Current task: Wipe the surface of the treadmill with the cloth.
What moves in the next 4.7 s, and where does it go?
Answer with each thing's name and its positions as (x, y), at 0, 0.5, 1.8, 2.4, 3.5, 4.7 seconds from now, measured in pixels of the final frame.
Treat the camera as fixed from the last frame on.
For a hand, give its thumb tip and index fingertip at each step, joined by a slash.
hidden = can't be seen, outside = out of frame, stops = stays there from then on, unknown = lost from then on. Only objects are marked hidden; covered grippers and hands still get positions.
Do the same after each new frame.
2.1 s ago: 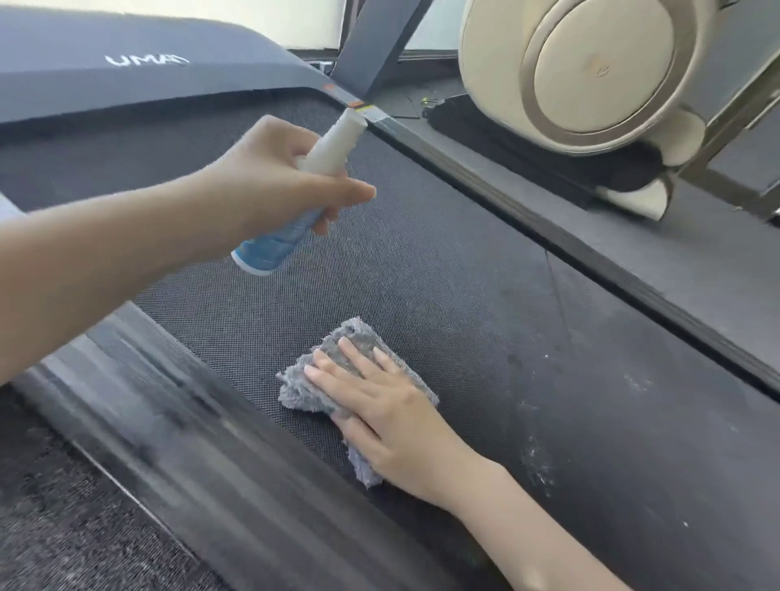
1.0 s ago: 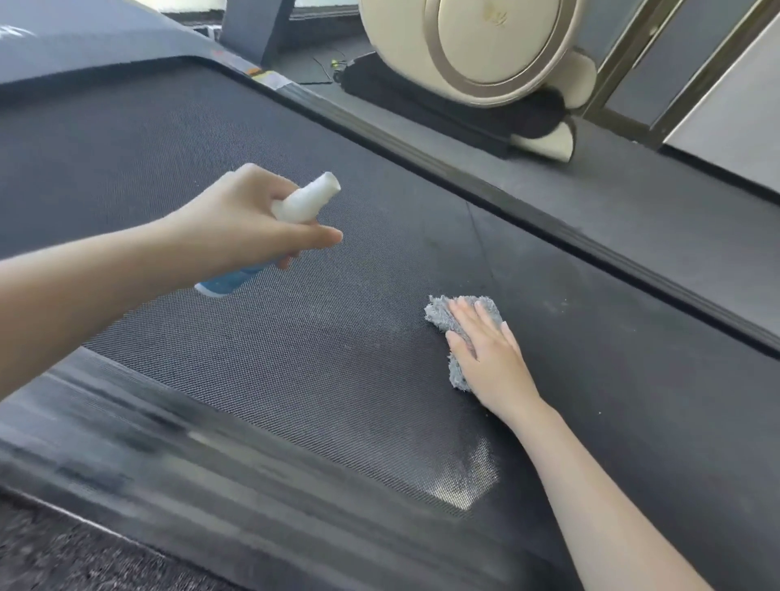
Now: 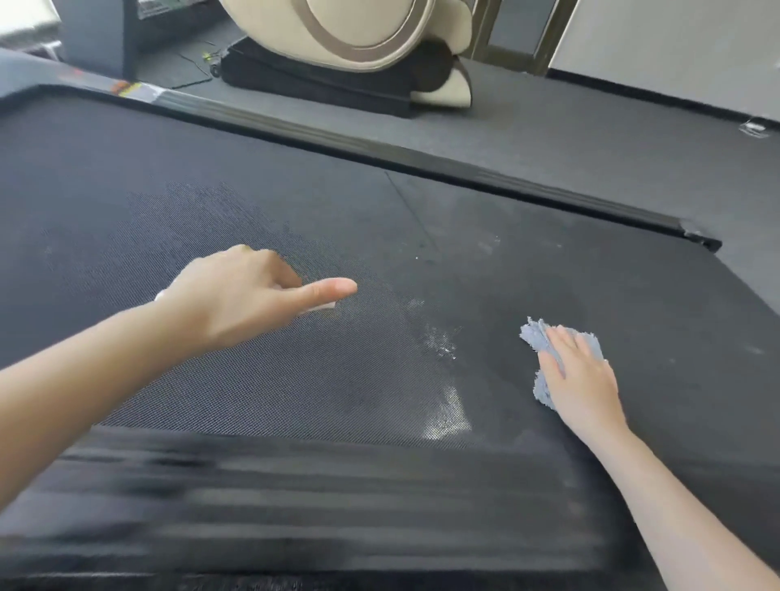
blue and white spray bottle: (247, 302) (246, 346) hidden (331, 174) (392, 237) (421, 360)
gray fluffy cloth: (559, 356) (564, 358) (560, 355) (542, 312) stops
left hand: (355, 282)/(263, 314) (369, 339)/(276, 354) (384, 204)/(337, 247) (384, 136)/(353, 171) (454, 216)/(412, 238) (507, 356)/(437, 367)
right hand: (551, 350)/(541, 333) (550, 350)/(547, 323) (540, 346)/(542, 315) (528, 304)/(527, 272) (528, 312)/(525, 281) (530, 314)/(523, 289)

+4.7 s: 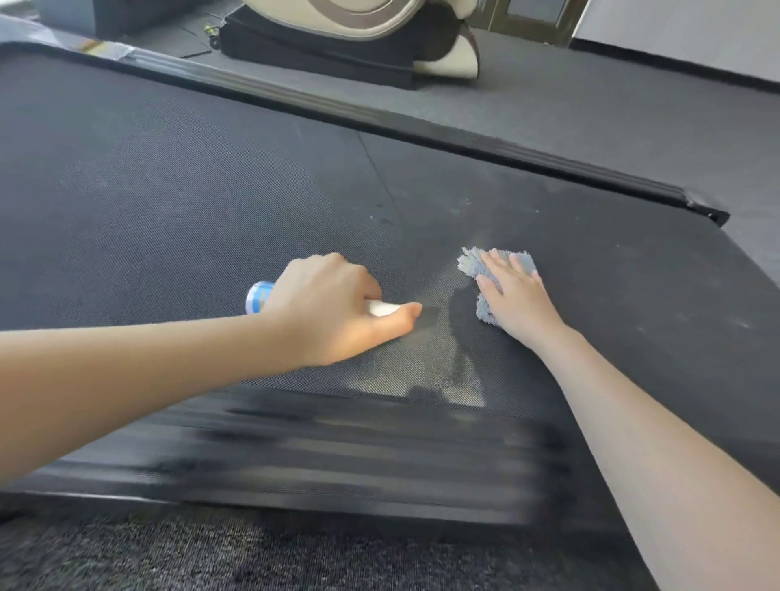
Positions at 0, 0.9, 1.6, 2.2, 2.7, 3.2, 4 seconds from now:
blue and white spray bottle: (324, 305) (404, 217) (447, 142) (388, 147) (307, 153) outside (16, 170)
gray fluffy cloth: (497, 279) (529, 289) (535, 282) (540, 285) (499, 278) (203, 281) (116, 291)
left hand: (419, 304)/(343, 313) (467, 189)/(426, 216) (507, 124)/(468, 143) (505, 126)/(457, 161) (360, 59)/(338, 144) outside/(44, 117) (30, 28)/(77, 160)
right hand: (482, 275)/(479, 250) (515, 282)/(513, 255) (522, 272)/(518, 248) (526, 274)/(514, 253) (484, 266)/(473, 240) (171, 282)/(149, 251) (106, 301)/(68, 270)

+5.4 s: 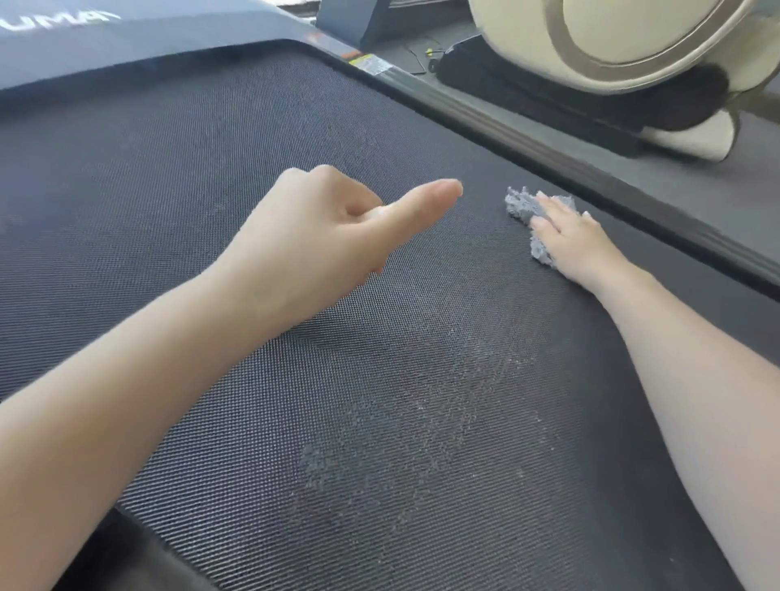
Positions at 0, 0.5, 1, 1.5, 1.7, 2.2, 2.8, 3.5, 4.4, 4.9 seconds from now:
blue and white spray bottle: hidden (345, 231) (353, 215) (388, 255) (406, 275) (465, 288) (522, 296) (552, 324) (688, 440) outside
gray fluffy cloth: (544, 219) (591, 219) (535, 277) (433, 561) (447, 567) (541, 362) (666, 267) (685, 298) outside outside
left hand: (455, 185)/(353, 271) (458, 203)/(346, 255) (445, 178)/(351, 257) (498, 148)/(384, 271) (542, 164)/(412, 284) (580, 196)/(460, 298) (646, 223)/(500, 304) (702, 245)/(533, 328) outside/(647, 436) unknown
right hand: (536, 216)/(536, 195) (584, 216)/(592, 205) (520, 275)/(508, 241) outside/(371, 522) outside/(397, 528) (547, 377)/(516, 328) (670, 270)/(654, 243) (684, 298)/(665, 269) outside outside

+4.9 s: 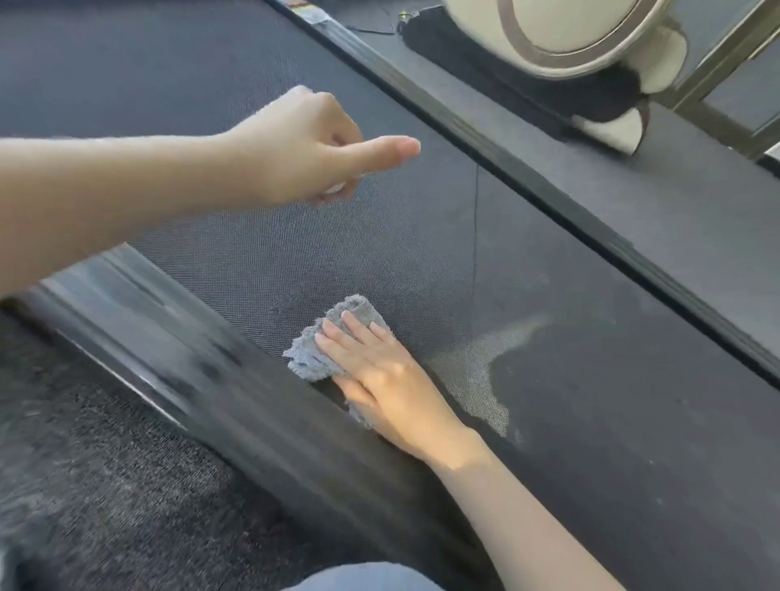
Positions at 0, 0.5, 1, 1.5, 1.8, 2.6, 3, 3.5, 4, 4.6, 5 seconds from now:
blue and white spray bottle: (331, 186) (347, 214) (362, 240) (379, 246) (408, 248) (472, 250) (483, 258) (480, 275) (477, 297) (483, 302) (485, 307)
gray fluffy cloth: (342, 350) (343, 347) (344, 348) (364, 369) (408, 319) (550, 235) (560, 243) (510, 307) (431, 420) (462, 417) (518, 344)
left hand: (416, 132)/(326, 194) (439, 223)/(357, 241) (424, 249)/(351, 252) (442, 254)/(358, 256) (473, 253)/(381, 256) (532, 258)/(437, 260) (542, 263)/(454, 271) (561, 265)/(473, 286) (558, 268)/(462, 294) (558, 280)/(459, 297) (556, 289)/(463, 305)
right hand: (340, 370)/(324, 330) (347, 363)/(333, 324) (346, 366)/(336, 326) (373, 383)/(353, 346) (412, 330)/(394, 296) (551, 236)/(546, 218) (561, 246)/(556, 242) (505, 309)/(498, 277) (443, 437)/(416, 404) (480, 430)/(448, 396) (524, 352)/(507, 321)

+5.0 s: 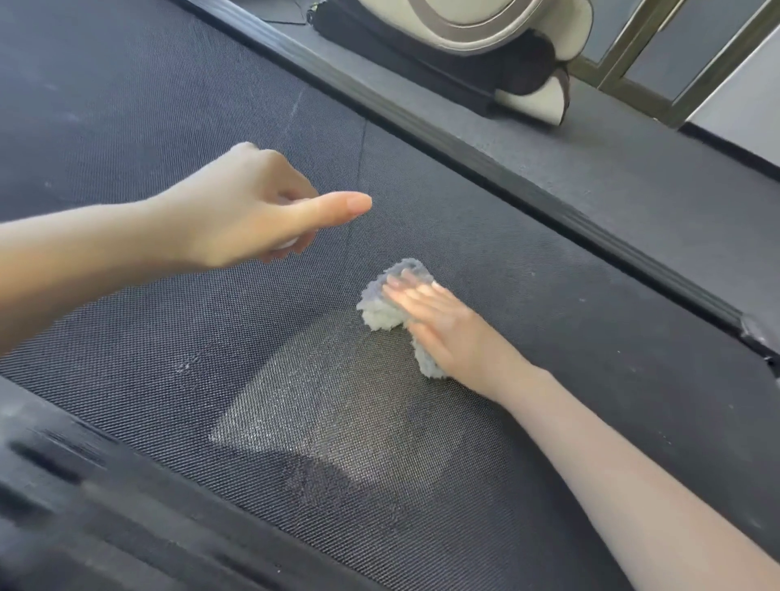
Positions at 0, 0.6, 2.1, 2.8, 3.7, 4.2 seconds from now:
blue and white spray bottle: (285, 240) hidden (330, 243) (397, 304) (510, 436) (480, 507)
gray fluffy cloth: (403, 307) (480, 237) (481, 311) (423, 495) (604, 496) (704, 530)
left hand: (369, 193)/(271, 247) (416, 203)/(324, 244) (412, 249)/(311, 267) (506, 311)/(372, 337) (630, 483)/(461, 426) (612, 586)/(478, 510)
right hand: (410, 315)/(388, 280) (482, 238)/(471, 215) (476, 316)/(466, 280) (435, 525)/(401, 467) (596, 503)/(586, 444) (696, 532)/(689, 480)

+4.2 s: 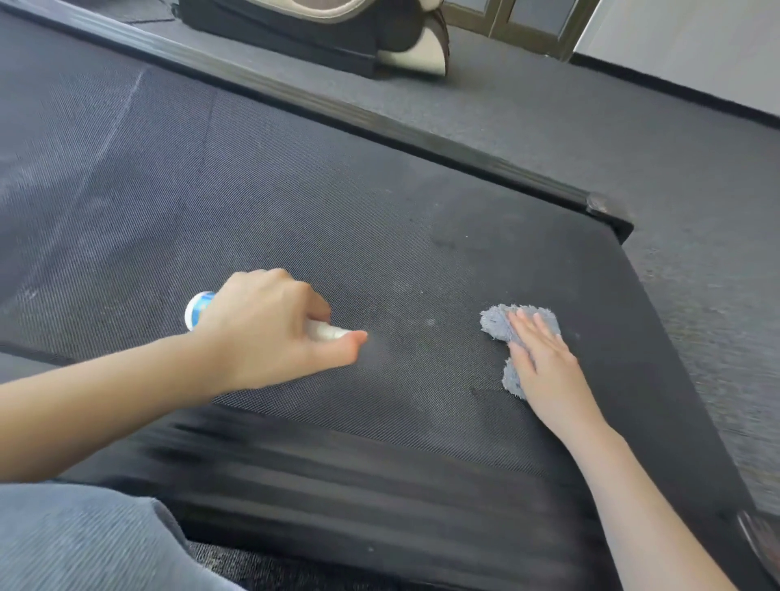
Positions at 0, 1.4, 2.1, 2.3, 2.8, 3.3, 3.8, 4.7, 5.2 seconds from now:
blue and white spray bottle: (271, 322) (393, 180) (403, 166) (413, 184) (374, 234) (379, 336) (436, 343) (473, 189) (476, 178)
gray fluffy cloth: (520, 340) (523, 323) (523, 320) (523, 323) (521, 323) (529, 331) (551, 348) (565, 342) (560, 331)
left hand: (366, 344)/(291, 338) (455, 170)/(408, 190) (464, 150)/(419, 175) (477, 171)/(425, 192) (461, 243)/(386, 248) (482, 371)/(400, 352) (524, 346)/(440, 349) (531, 170)/(493, 191) (527, 156)/(493, 181)
right hand: (513, 342)/(508, 308) (513, 323)/(510, 285) (517, 321)/(506, 291) (515, 321)/(508, 287) (510, 322)/(505, 292) (526, 331)/(516, 300) (545, 347)/(534, 311) (566, 337)/(543, 316) (558, 328)/(537, 305)

